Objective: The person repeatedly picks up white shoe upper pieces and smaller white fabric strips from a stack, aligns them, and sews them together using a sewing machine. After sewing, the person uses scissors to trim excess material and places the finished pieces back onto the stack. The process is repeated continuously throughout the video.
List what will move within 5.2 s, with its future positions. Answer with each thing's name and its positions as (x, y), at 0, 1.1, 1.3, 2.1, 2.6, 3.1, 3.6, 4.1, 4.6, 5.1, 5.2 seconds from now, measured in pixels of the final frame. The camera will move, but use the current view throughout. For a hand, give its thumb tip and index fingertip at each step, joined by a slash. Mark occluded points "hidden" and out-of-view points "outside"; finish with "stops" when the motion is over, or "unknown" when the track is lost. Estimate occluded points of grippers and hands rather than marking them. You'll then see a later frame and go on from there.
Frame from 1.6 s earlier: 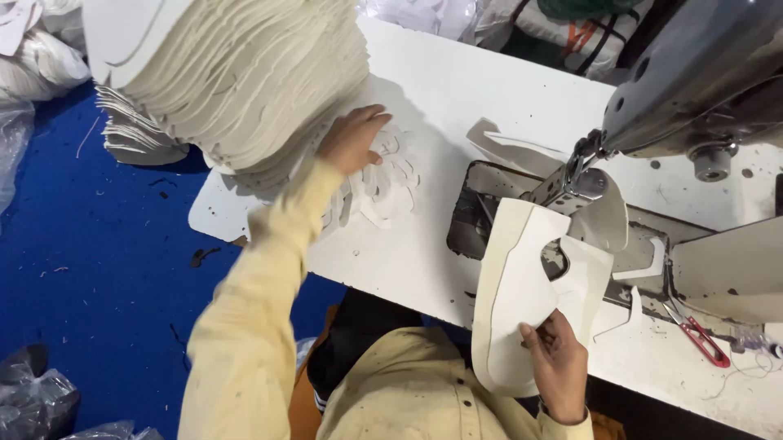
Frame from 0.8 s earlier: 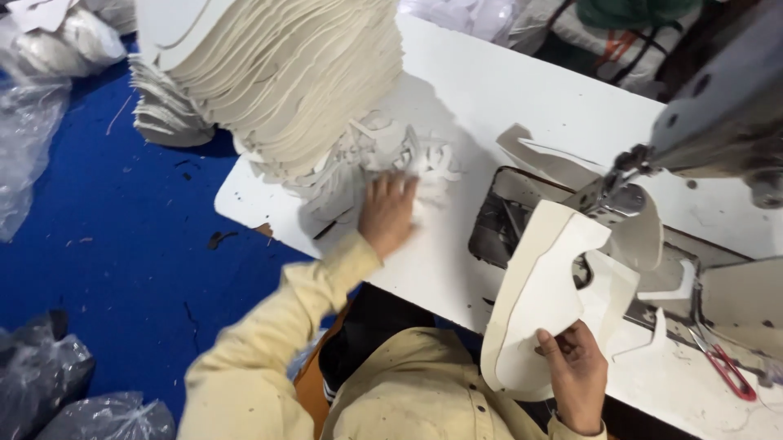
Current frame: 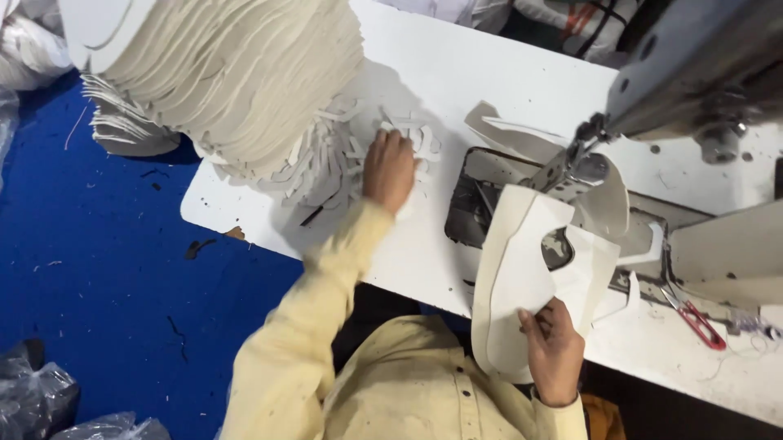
white shoe upper (second): (536, 281) (515, 276) (514, 277) (519, 269) (521, 270) (543, 246) (522, 250) (517, 216) (517, 206) (510, 220) (510, 220)
small white angled strip (first): (391, 127) (505, 256) (504, 257) (504, 271) (501, 271) (530, 261) (535, 247) (544, 197) (547, 187) hidden hidden
left hand: (410, 157)/(404, 146) (505, 284)/(504, 272) (504, 285)/(504, 272) (501, 268)/(498, 249) (492, 259)/(494, 256) (523, 249)/(521, 234) (561, 227)/(562, 196) (566, 189)/(582, 151) (568, 180)/(566, 131) (567, 189)/(556, 161) (567, 185)/(557, 157)
right hand: (524, 314)/(537, 300) (516, 284)/(515, 272) (511, 290)/(514, 268) (498, 315)/(515, 278) (494, 315)/(512, 282) (510, 310)/(532, 286) (546, 263)/(530, 260) (556, 216)/(534, 221) (561, 205)/(544, 215) (579, 196)/(558, 207) (582, 191)/(557, 205)

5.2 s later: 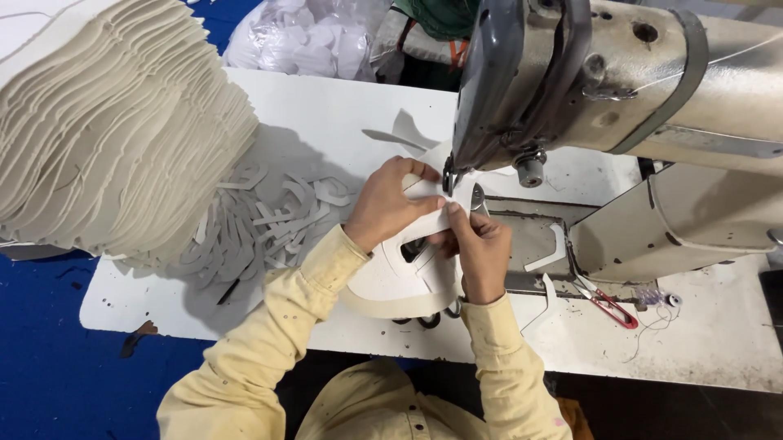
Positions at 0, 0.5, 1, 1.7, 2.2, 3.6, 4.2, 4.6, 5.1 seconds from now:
white shoe upper (first): (401, 139) (401, 139) (401, 139) (371, 181) (272, 115) hidden hidden hidden hidden
white shoe upper (second): (416, 238) (445, 242) (462, 243) (459, 244) (459, 244) (470, 238) (471, 226) (468, 214) (468, 205)
black scissors: (428, 318) (421, 314) (416, 312) (426, 330) (400, 267) (423, 289) stops
left hand: (440, 202)/(429, 179) (437, 188)/(418, 171) (432, 202)/(410, 184) (397, 170)/(399, 158) (340, 174)/(321, 173) (443, 206)/(424, 182) (442, 206)/(424, 176) (441, 212)/(428, 182) (441, 200)/(428, 165)
right hand: (455, 205)/(440, 220) (509, 311)/(495, 312) (432, 308)/(428, 287) (418, 341)/(425, 328) (389, 300)/(400, 285) (495, 274)/(516, 231) (503, 250)/(524, 200) (490, 258)/(508, 215) (491, 250)/(509, 202)

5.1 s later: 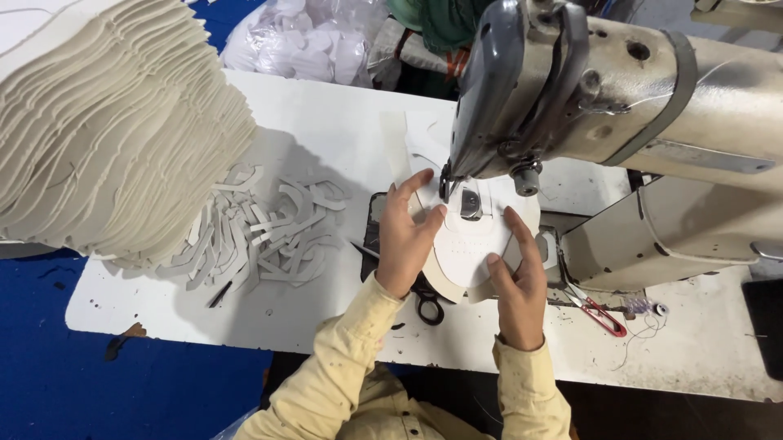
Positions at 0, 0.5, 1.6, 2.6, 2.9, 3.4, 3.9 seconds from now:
white shoe upper (second): (467, 214) (393, 209) (437, 232) (448, 214) (445, 211) (455, 199) (451, 198)
left hand: (442, 209)/(430, 173) (441, 245)/(423, 204) (418, 246)/(414, 230) (440, 217)/(438, 196) (442, 217)/(434, 194) (438, 240)/(430, 205) (430, 207)/(433, 183)
right hand: (491, 259)/(509, 212) (707, 248)/(751, 229) (628, 257)/(661, 238) (482, 232)/(480, 227) (476, 230)/(474, 226) (466, 228)/(484, 223) (461, 209)/(486, 179)

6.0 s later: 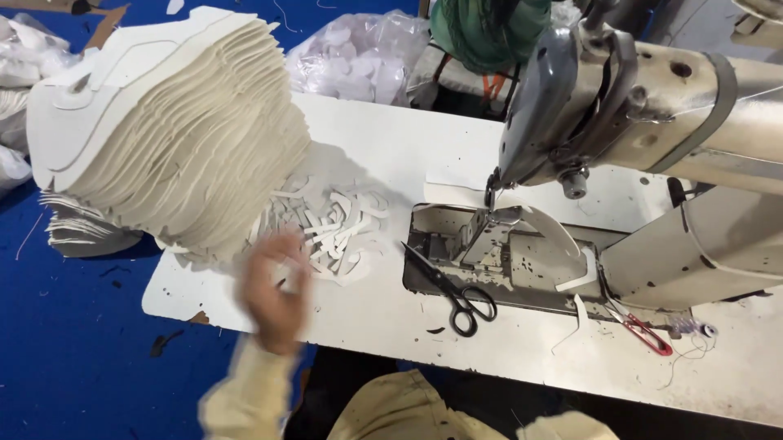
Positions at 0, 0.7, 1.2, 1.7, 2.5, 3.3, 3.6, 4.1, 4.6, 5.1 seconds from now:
white shoe upper (third): (116, 86) (132, 75) (283, 192) (485, 310) (477, 316) (468, 292) (465, 298) (464, 296) stops
small white angled strip (second): hidden hidden hidden hidden hidden (447, 320) (433, 308) (433, 298) (440, 286) (443, 283)
left hand: (307, 257)/(292, 248) (73, 70)/(52, 101) (251, 258)/(247, 237) (458, 347)/(463, 330) (346, 206)/(340, 206) (450, 331)/(450, 305) (446, 318)/(436, 289) (437, 312)/(434, 308) (445, 305)/(441, 296) (445, 302)/(441, 293)

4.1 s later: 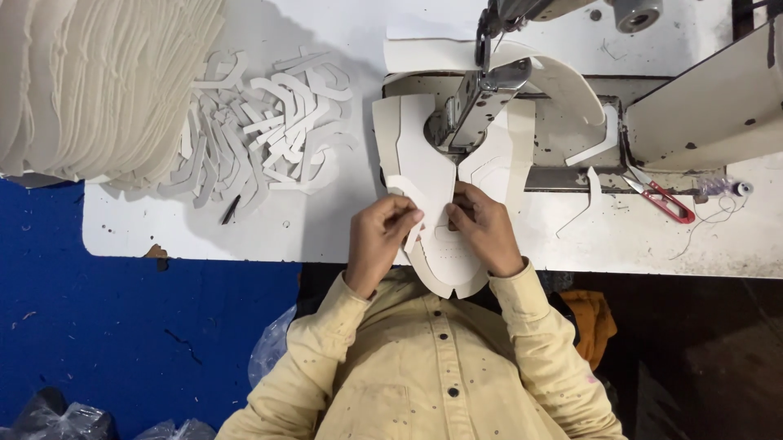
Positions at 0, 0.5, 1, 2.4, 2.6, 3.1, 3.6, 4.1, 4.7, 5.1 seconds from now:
white shoe upper (third): (453, 189) (451, 188) (450, 186) (474, 195) (467, 194) (450, 162) (444, 130) (448, 144) (445, 138) (483, 151)
small white angled strip (second): (414, 198) (422, 182) (425, 178) (458, 213) (461, 203) (452, 143) (446, 102) hidden hidden hidden
left hand: (419, 214)/(417, 210) (429, 204)/(424, 193) (429, 201)/(424, 190) (450, 198)/(453, 176) (470, 180)/(468, 148) (472, 124)/(477, 103) (469, 85)/(488, 47) (470, 103)/(447, 63) (469, 81)/(453, 55) (471, 89)/(444, 70)
right hand: (449, 208)/(448, 189) (448, 213)/(444, 188) (435, 223)/(440, 189) (478, 249)/(475, 230) (470, 221)/(464, 226) (465, 166)/(448, 179) (453, 125)/(436, 142) (478, 126)/(467, 141) (504, 107)/(480, 133) (567, 228)/(563, 211)

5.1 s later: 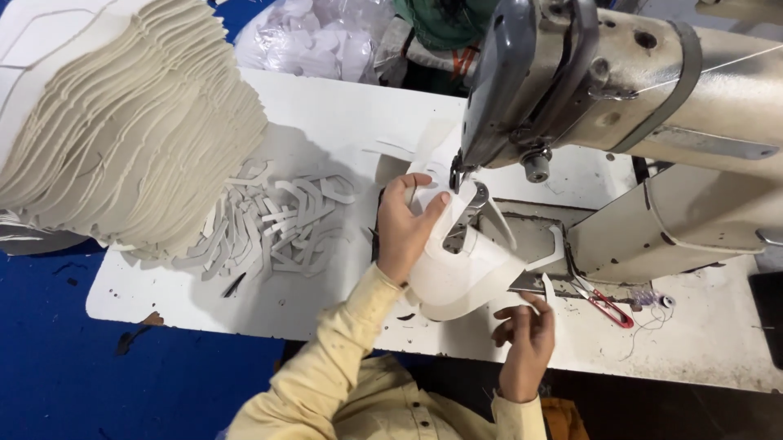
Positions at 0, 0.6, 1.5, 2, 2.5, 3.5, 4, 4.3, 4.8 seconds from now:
white shoe upper (second): (492, 220) (492, 220) (308, 169) (322, 158) (314, 158) hidden hidden hidden hidden
white shoe upper (third): (455, 242) (459, 246) (462, 246) (462, 246) (462, 246) (459, 247) (474, 231) stops
black scissors: (372, 233) (401, 283) (421, 308) (389, 279) (381, 264) hidden hidden hidden (436, 309)
left hand: (447, 198)/(428, 184) (440, 217)/(417, 201) (361, 186)/(335, 172) (353, 196)/(336, 205) (348, 196)/(333, 213) (429, 197)/(413, 165) (449, 205)/(434, 184) (445, 205)/(429, 181) (439, 202)/(425, 167)
right hand: (522, 307)/(518, 293) (437, 313)/(434, 290) (414, 313)/(423, 301) (382, 303)/(405, 278) (375, 297)/(392, 271) (545, 260)/(510, 248) (491, 263)/(519, 231) (492, 263)/(516, 231) (497, 251)/(521, 218)

